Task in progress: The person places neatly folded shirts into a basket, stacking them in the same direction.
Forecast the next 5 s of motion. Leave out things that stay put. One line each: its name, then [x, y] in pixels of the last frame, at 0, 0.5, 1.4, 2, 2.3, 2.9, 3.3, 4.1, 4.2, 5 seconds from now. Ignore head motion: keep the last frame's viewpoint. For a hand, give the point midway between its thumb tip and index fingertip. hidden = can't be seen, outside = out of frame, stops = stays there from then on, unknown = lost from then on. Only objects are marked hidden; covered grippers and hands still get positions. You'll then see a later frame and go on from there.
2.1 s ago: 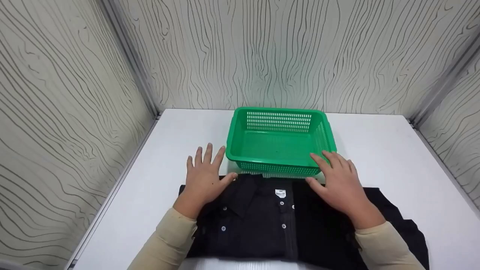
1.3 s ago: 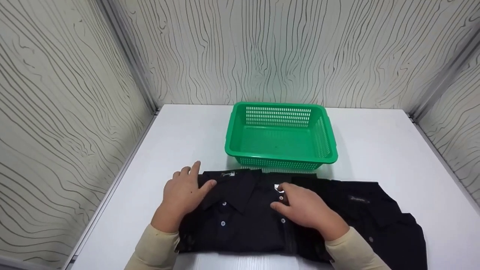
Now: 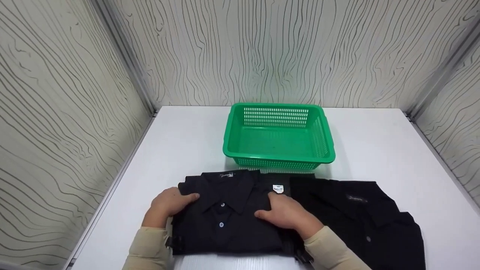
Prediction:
dark navy folded shirt: [229, 214] [228, 215] [228, 214] [227, 212] [225, 209] [228, 200] [239, 190] [264, 164] [266, 161] [276, 139]
left hand: [196, 206] [199, 203] [203, 200] [196, 200] [193, 196] [193, 186] [203, 180] [228, 156] [230, 153] [240, 132]
right hand: [268, 211] [270, 208] [262, 208] [262, 198] [263, 196] [271, 188] [283, 179] [309, 160] [311, 158] [319, 140]

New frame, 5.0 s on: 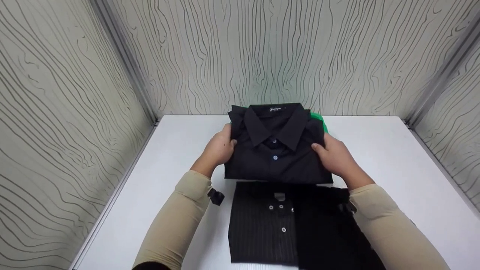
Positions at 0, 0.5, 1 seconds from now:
dark navy folded shirt: [277, 146] [279, 134] [280, 133]
left hand: [241, 140] [244, 129] [248, 127]
right hand: [319, 147] [320, 136] [319, 134]

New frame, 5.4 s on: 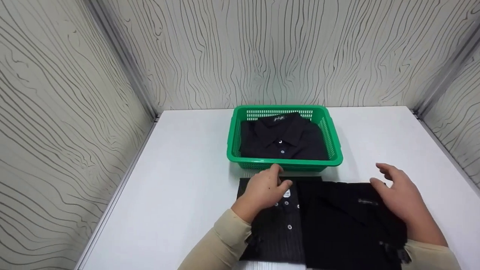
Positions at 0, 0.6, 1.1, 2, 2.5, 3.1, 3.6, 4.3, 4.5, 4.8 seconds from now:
black folded shirt: [359, 227] [359, 227] [367, 229] [368, 231] [375, 231] [371, 224] [347, 212] [313, 189] [308, 181] [297, 170]
left hand: [291, 182] [307, 209] [316, 215] [324, 220] [323, 212] [312, 194] [293, 178] [267, 160] [262, 156] [254, 149]
right hand: [379, 177] [421, 221] [404, 228] [405, 227] [413, 221] [411, 209] [387, 193] [352, 169] [345, 164] [334, 155]

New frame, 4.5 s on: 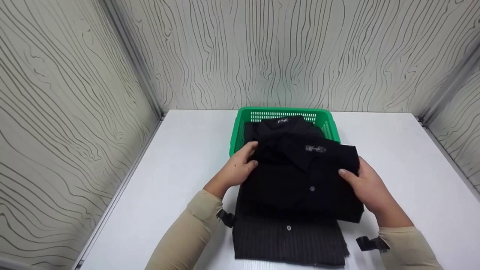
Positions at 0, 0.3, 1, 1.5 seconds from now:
black folded shirt: [305, 178] [294, 169] [291, 150] [290, 134]
left hand: [264, 157] [256, 150] [253, 133] [255, 120]
right hand: [346, 167] [335, 159] [332, 141] [332, 125]

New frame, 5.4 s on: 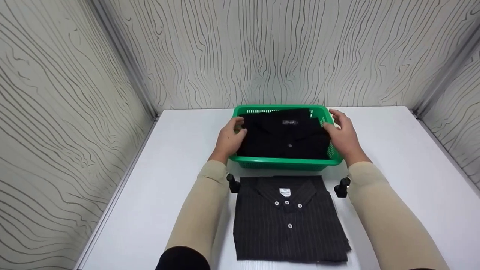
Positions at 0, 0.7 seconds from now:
left hand: [251, 129] [248, 140]
right hand: [334, 121] [349, 135]

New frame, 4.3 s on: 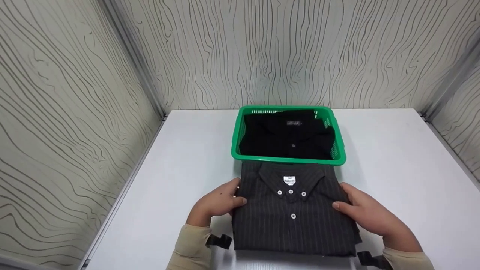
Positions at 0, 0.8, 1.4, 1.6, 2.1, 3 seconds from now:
gray pinstriped folded shirt: [293, 208] [294, 202] [291, 182] [290, 175] [289, 162] [287, 148]
left hand: [253, 201] [249, 194] [248, 176] [247, 170] [245, 159] [246, 147]
right hand: [335, 201] [341, 194] [338, 177] [337, 169] [337, 160] [332, 146]

